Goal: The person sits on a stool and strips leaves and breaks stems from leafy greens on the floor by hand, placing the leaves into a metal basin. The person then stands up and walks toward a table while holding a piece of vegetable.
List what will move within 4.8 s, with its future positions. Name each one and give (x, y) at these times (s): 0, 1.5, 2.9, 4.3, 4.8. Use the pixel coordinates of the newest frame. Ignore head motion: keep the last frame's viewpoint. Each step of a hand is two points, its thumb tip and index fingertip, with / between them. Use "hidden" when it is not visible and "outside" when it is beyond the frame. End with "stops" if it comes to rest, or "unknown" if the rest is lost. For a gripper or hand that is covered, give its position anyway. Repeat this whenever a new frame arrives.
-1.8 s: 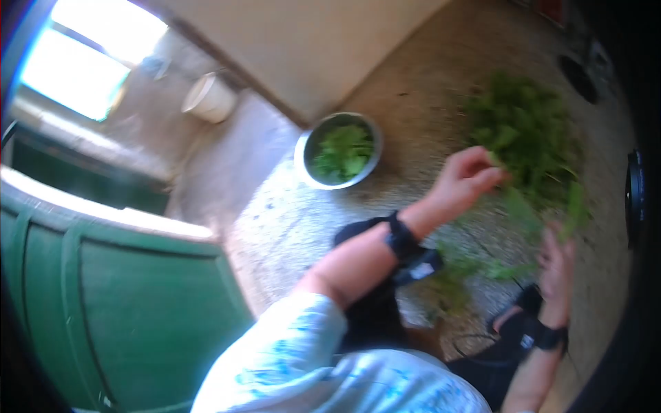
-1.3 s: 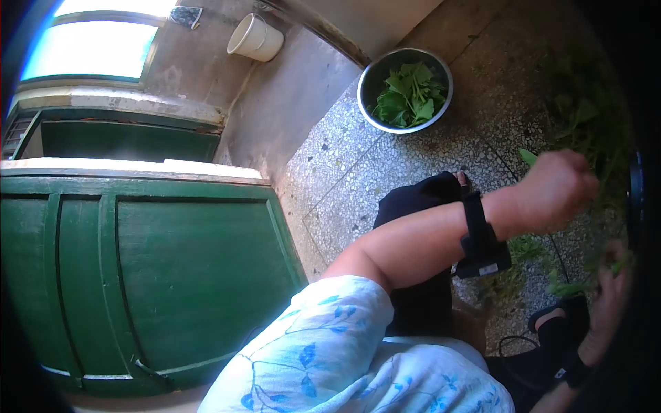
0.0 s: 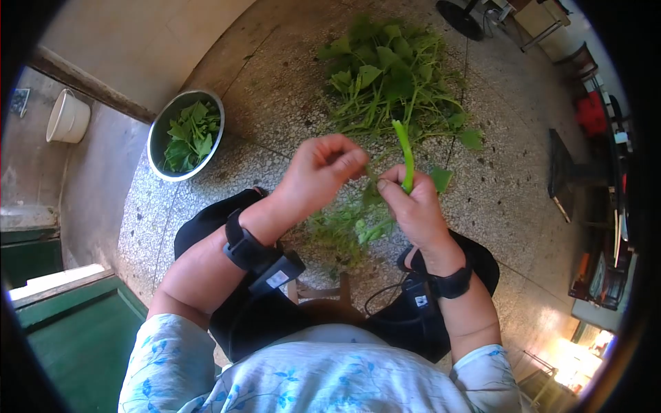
green vine shoot with leafy tip: (408, 176) (407, 184) (372, 170) (434, 169) (427, 165)
broad green leaf with stalk: hidden (373, 172) hidden (350, 149) (195, 111)
left hand: (364, 159)/(367, 164) (360, 152)/(362, 160) (370, 167)/(372, 169) (319, 130)/(327, 135) (188, 115)/(194, 111)
right hand: (383, 183)/(382, 190) (394, 179)/(402, 170) (381, 183)/(391, 178) (408, 176)/(410, 179) (401, 175)/(403, 177)

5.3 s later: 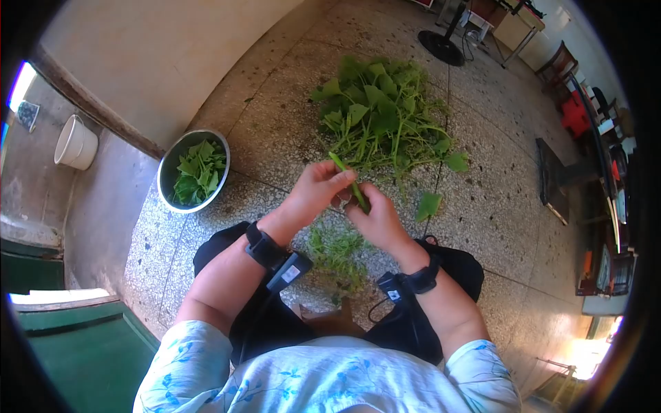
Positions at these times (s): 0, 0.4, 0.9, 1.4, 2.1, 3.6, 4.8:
green vine shoot with leafy tip: (355, 190) (354, 184) (356, 181) (353, 179) (363, 203) (420, 205) (380, 208)
left hand: (353, 175)/(356, 178) (346, 171)/(353, 167) (340, 165)/(347, 161) (357, 177)/(359, 183) (363, 201)/(361, 221) (353, 164)/(361, 173) (358, 173)/(357, 181)
right hand: (348, 205)/(351, 191) (371, 197)/(376, 186) (369, 194)/(370, 187) (372, 192)/(372, 186) (388, 205)/(383, 198) (413, 183)/(410, 186) (377, 200)/(376, 192)

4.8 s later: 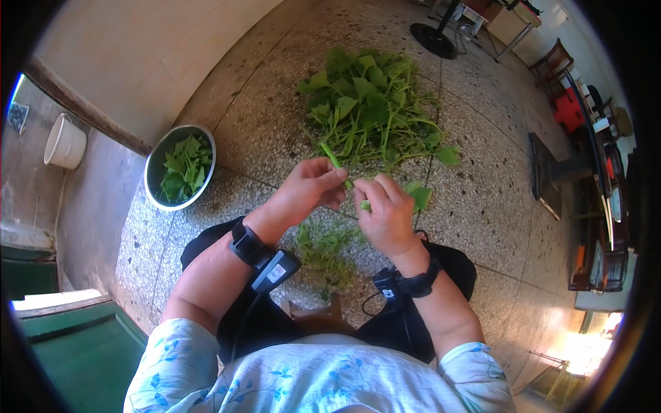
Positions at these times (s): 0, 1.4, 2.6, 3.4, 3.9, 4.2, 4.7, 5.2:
green vine shoot with leafy tip: (367, 205) (455, 186) (386, 223) (437, 187) (380, 212) (380, 212) (377, 216) (379, 208)
thick green stem piece: (334, 160) (300, 137) (366, 181) (340, 157) (365, 172) stops
left hand: (343, 169)/(343, 177) (308, 153)/(311, 154) (355, 197)/(358, 195) (333, 176)/(337, 173) (350, 192)/(351, 187) (350, 195)/(349, 191) (353, 198)/(352, 195) (355, 198)/(356, 194)
right hand: (363, 197)/(362, 190) (439, 177)/(438, 177) (379, 187)/(376, 190) (426, 180)/(422, 172) (358, 202)/(357, 200) (356, 202)/(356, 204) (360, 204)/(361, 206) (360, 201)/(363, 204)

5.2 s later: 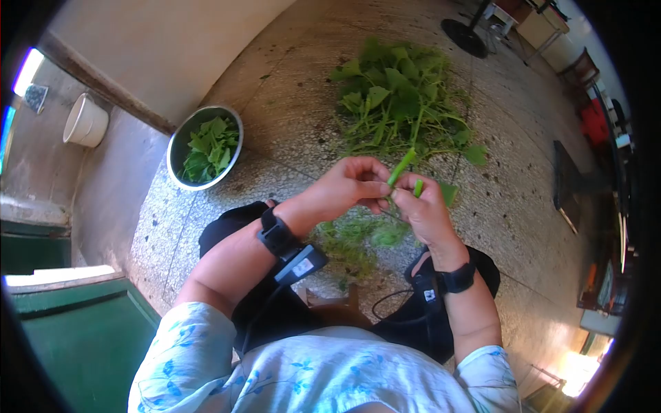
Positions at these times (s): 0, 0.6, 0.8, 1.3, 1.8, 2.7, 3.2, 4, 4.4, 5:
green vine shoot with leafy tip: (413, 201) (425, 217) (443, 208) (428, 185) (409, 202) (433, 208) (401, 193) (392, 179) (387, 183) (388, 176)
thick green stem piece: (401, 168) (389, 162) (379, 150) (386, 156) (403, 169) (354, 136) hidden hidden hidden hidden
left hand: (390, 188)/(391, 184) (373, 175)/(376, 170) (365, 166)/(369, 161) (370, 172)/(374, 165) (383, 182)/(383, 178) (336, 150)/(337, 143) (393, 191)/(392, 179) (377, 177)/(387, 171) (379, 185)/(386, 172) (368, 153)/(375, 151)
right hand: (394, 192)/(397, 196) (423, 183)/(424, 183) (454, 168)/(455, 167) (407, 181)/(404, 179) (391, 188)/(390, 190) (430, 170)/(430, 172) (429, 154)/(382, 154) (402, 182)/(395, 188) (395, 182)/(394, 188) (402, 187)/(401, 192)

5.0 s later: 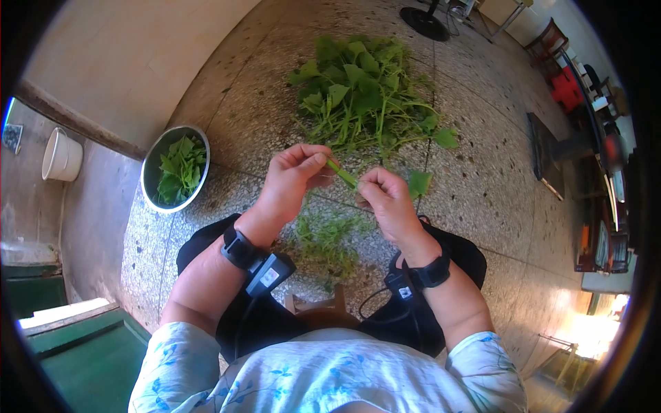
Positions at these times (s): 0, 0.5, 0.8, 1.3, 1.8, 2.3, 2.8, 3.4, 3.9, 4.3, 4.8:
green vine shoot with leafy tip: (344, 174) (323, 167) (300, 161) (303, 163) (334, 166) (336, 175) (333, 172) (319, 171) (344, 186) (356, 210) (343, 173)
left hand: (320, 155)/(328, 152) (272, 130)/(277, 126) (257, 120)/(262, 117) (287, 124)/(290, 119) (327, 148)/(331, 150) (329, 156)/(338, 156) (326, 163)/(334, 159) (316, 162)/(320, 157) (334, 176)/(331, 170) (207, 145)/(197, 128) (340, 185)/(339, 168)
right hand: (360, 184)/(360, 189) (381, 201)/(380, 204) (382, 224)/(384, 223) (354, 203)/(359, 186) (340, 188)/(339, 188) (345, 193)/(347, 191) (364, 180)/(367, 178) (404, 147)/(402, 149) (334, 191)/(333, 192) (340, 172)/(338, 174) (357, 153)/(340, 151)

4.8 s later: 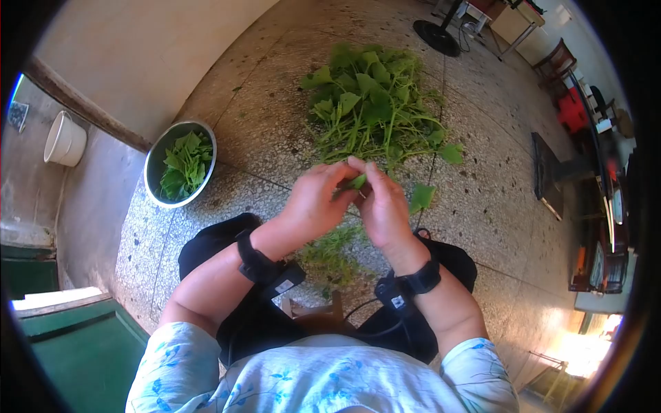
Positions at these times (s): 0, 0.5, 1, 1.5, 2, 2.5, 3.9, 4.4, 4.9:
green vine shoot with leafy tip: (356, 183) (355, 189) (358, 187) (328, 164) (313, 153) (343, 162) (358, 207) (353, 219) (343, 213)
left hand: (352, 194)/(353, 178) (341, 195)/(352, 180) (348, 185)/(356, 179) (311, 148)/(314, 145) (292, 131)/(290, 119) (332, 147)/(323, 144) (338, 201)/(346, 190) (335, 207)/(344, 198) (326, 208)/(337, 203)
right hand: (372, 165)/(355, 160) (369, 190)/(364, 188) (371, 186)/(367, 188) (373, 208)/(372, 206) (357, 244)/(360, 244) (359, 181)/(364, 162) (376, 196)/(371, 177) (360, 221)/(354, 217) (359, 217)/(356, 210)

